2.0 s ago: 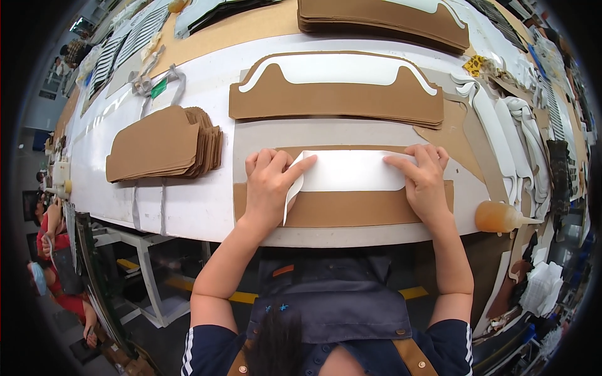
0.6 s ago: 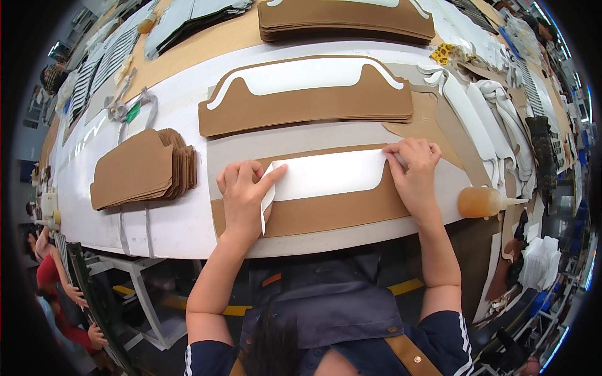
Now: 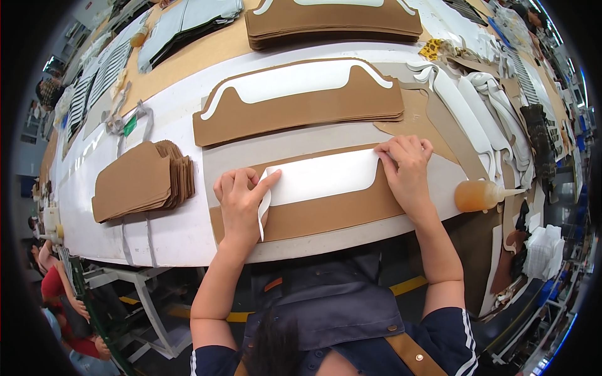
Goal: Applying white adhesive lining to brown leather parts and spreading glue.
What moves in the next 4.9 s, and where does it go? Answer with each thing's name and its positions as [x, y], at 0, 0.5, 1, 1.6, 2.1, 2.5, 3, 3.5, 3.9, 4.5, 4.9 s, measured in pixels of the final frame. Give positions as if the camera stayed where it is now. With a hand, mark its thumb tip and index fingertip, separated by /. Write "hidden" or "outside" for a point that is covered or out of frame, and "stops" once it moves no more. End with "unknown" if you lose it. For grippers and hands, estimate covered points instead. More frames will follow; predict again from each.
white adhesive lining strip: [324, 176] [324, 175] [306, 176] [313, 174] [312, 176] [311, 175] [306, 177] [315, 177] [303, 179] [323, 173] [322, 173]
left hand: [266, 200]/[279, 175] [265, 200]/[277, 174] [364, 189]/[378, 161] [370, 182]/[394, 163] [373, 185]/[399, 168] [376, 187]/[404, 173] [377, 194]/[390, 164] [271, 200]/[255, 176] [233, 192]/[228, 187] [229, 193]/[229, 180] [232, 194]/[232, 178]
right hand: [383, 153]/[382, 153] [397, 157]/[413, 126] [398, 162]/[413, 130] [412, 178]/[429, 149] [414, 191]/[415, 177] [411, 192]/[414, 177] [411, 191]/[412, 175] [418, 189]/[424, 169] [358, 193]/[353, 167] [289, 220]/[271, 185] [288, 216]/[269, 185]

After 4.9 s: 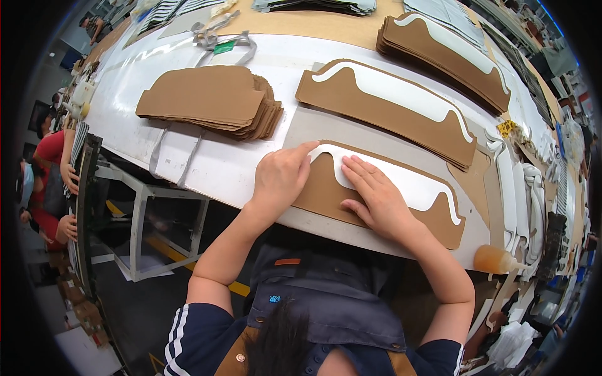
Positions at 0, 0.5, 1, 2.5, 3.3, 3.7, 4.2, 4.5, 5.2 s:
white adhesive lining strip: [395, 180] [394, 178] [387, 178] [381, 177] [391, 179] [367, 174] [391, 181] [386, 181] [379, 177]
brown leather panel: [346, 195] [346, 195] [346, 195] [346, 195] [346, 195] [346, 195] [346, 195] [346, 195] [364, 194]
left hand: [306, 157]/[314, 143] [303, 160]/[305, 141] [293, 166]/[292, 143] [295, 197]/[293, 171] [336, 181]/[340, 148] [338, 183]/[340, 148] [349, 186]/[354, 153] [314, 197]/[312, 161] [285, 186]/[286, 166]
right hand: [345, 202]/[346, 167] [339, 177]/[330, 156] [330, 180]/[322, 158] [316, 192]/[310, 166] [347, 184]/[351, 151] [364, 210]/[394, 168] [397, 211]/[435, 181] [420, 235]/[448, 211] [422, 184]/[423, 176]

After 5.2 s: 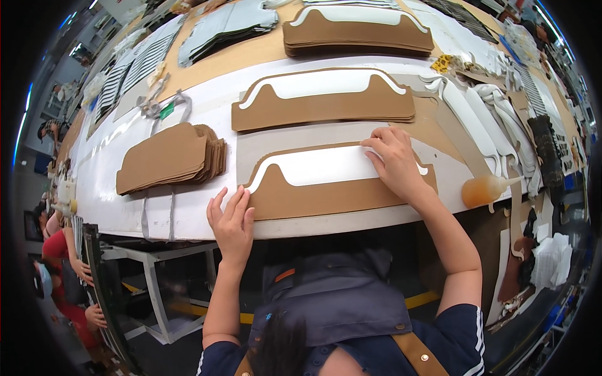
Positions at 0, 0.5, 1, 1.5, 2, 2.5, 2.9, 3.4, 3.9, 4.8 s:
white adhesive lining strip: [325, 165] [327, 165] [324, 121] [316, 86] stops
brown leather panel: [329, 187] [324, 187] [322, 148] [315, 103] [320, 102] stops
amber glue squeeze bottle: [483, 191] [483, 191] [483, 191] [483, 191] [483, 191] [475, 179] [484, 189] [469, 198] [468, 199] [463, 200]
left hand: [252, 208]/[246, 190] [244, 210]/[236, 194] [243, 213]/[233, 195] [244, 212]/[238, 196] [242, 210]/[245, 198] [284, 201]/[289, 192] stops
right hand: [371, 154]/[369, 146] [363, 148]/[364, 143] [357, 98]/[359, 98] [344, 71]/[343, 65] [452, 182]/[435, 173] [490, 189]/[474, 172] [492, 202]/[502, 184] [470, 202]/[492, 199] [472, 203]/[490, 199] [466, 206]/[487, 201]

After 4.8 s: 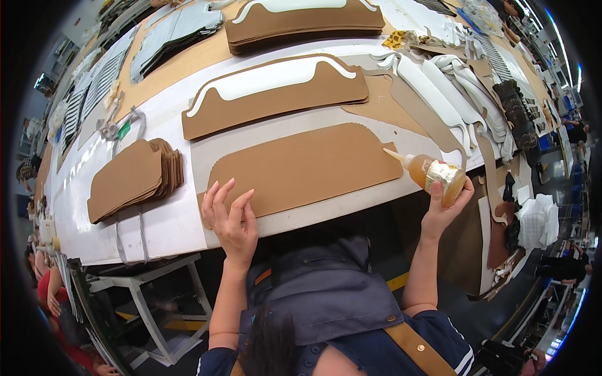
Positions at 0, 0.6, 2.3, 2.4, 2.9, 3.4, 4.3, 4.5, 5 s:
amber glue squeeze bottle: [433, 175] [418, 164] [339, 161] [327, 164] [287, 165] [259, 166] [254, 165] [252, 170] [238, 192]
left hand: [244, 204]/[249, 194] [244, 204]/[250, 194] [178, 218]/[180, 208] stops
right hand: [437, 181]/[459, 172] [417, 169]/[447, 163] [335, 173]/[376, 149] [322, 177]/[363, 149] [289, 180]/[323, 145] [265, 179]/[292, 140] [260, 175]/[288, 133] [259, 182]/[288, 137] [247, 207]/[270, 159]

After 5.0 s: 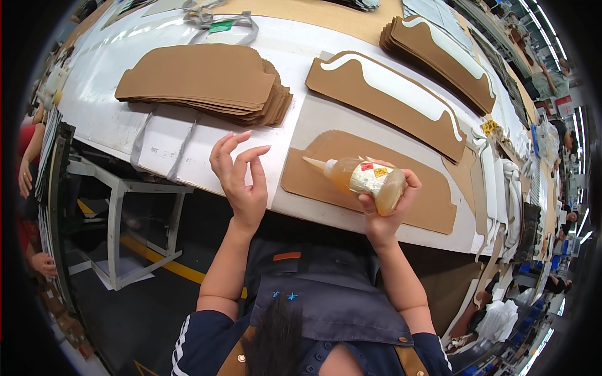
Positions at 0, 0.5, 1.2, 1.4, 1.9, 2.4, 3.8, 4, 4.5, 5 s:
amber glue squeeze bottle: [365, 180] [472, 176] [488, 244] stops
white adhesive lining strip: [498, 185] [498, 185] [498, 185] [498, 185] [498, 185] [520, 193] [388, 176] [383, 173] stops
left hand: [255, 158]/[264, 149] [253, 158]/[262, 150] [250, 152]/[260, 145] [243, 151]/[252, 142] [240, 146]/[248, 140] [244, 145]/[252, 138] [345, 158]/[373, 150] [339, 155]/[367, 151] [335, 155]/[362, 149] [336, 154]/[362, 150]
right hand: [353, 195]/[397, 168] [487, 191]/[472, 163] [480, 244]/[480, 232] [489, 262]/[481, 261] [500, 210]/[506, 210] [523, 204]/[525, 202] [420, 189]/[424, 170] [418, 190]/[415, 173] stops

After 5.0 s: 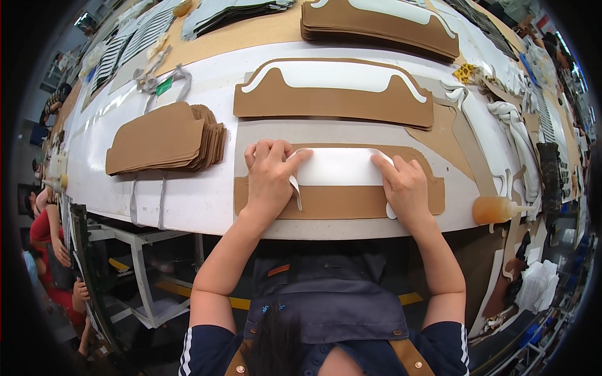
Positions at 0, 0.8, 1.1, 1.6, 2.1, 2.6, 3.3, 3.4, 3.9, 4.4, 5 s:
white adhesive lining strip: [340, 166] [350, 166] [349, 165] [348, 165] [359, 164] [331, 163] [337, 164] [337, 164] [339, 164] [332, 165] [334, 164]
left hand: [285, 166]/[308, 154] [287, 164]/[307, 154] [286, 166]/[307, 154] [286, 165]/[307, 155] [314, 178]/[339, 143] [389, 181]/[403, 160] [398, 176]/[414, 162] [403, 182]/[418, 167] [409, 194]/[423, 175] [404, 203]/[411, 172] [254, 173]/[246, 173]
right hand: [388, 171]/[376, 156] [404, 161]/[399, 155] [404, 161]/[398, 155] [404, 161]/[398, 155] [420, 164]/[422, 152] [417, 158]/[419, 147] [433, 197]/[436, 185] [429, 199]/[431, 187] [429, 198]/[433, 185] [430, 199]/[433, 184] [370, 181]/[368, 157]

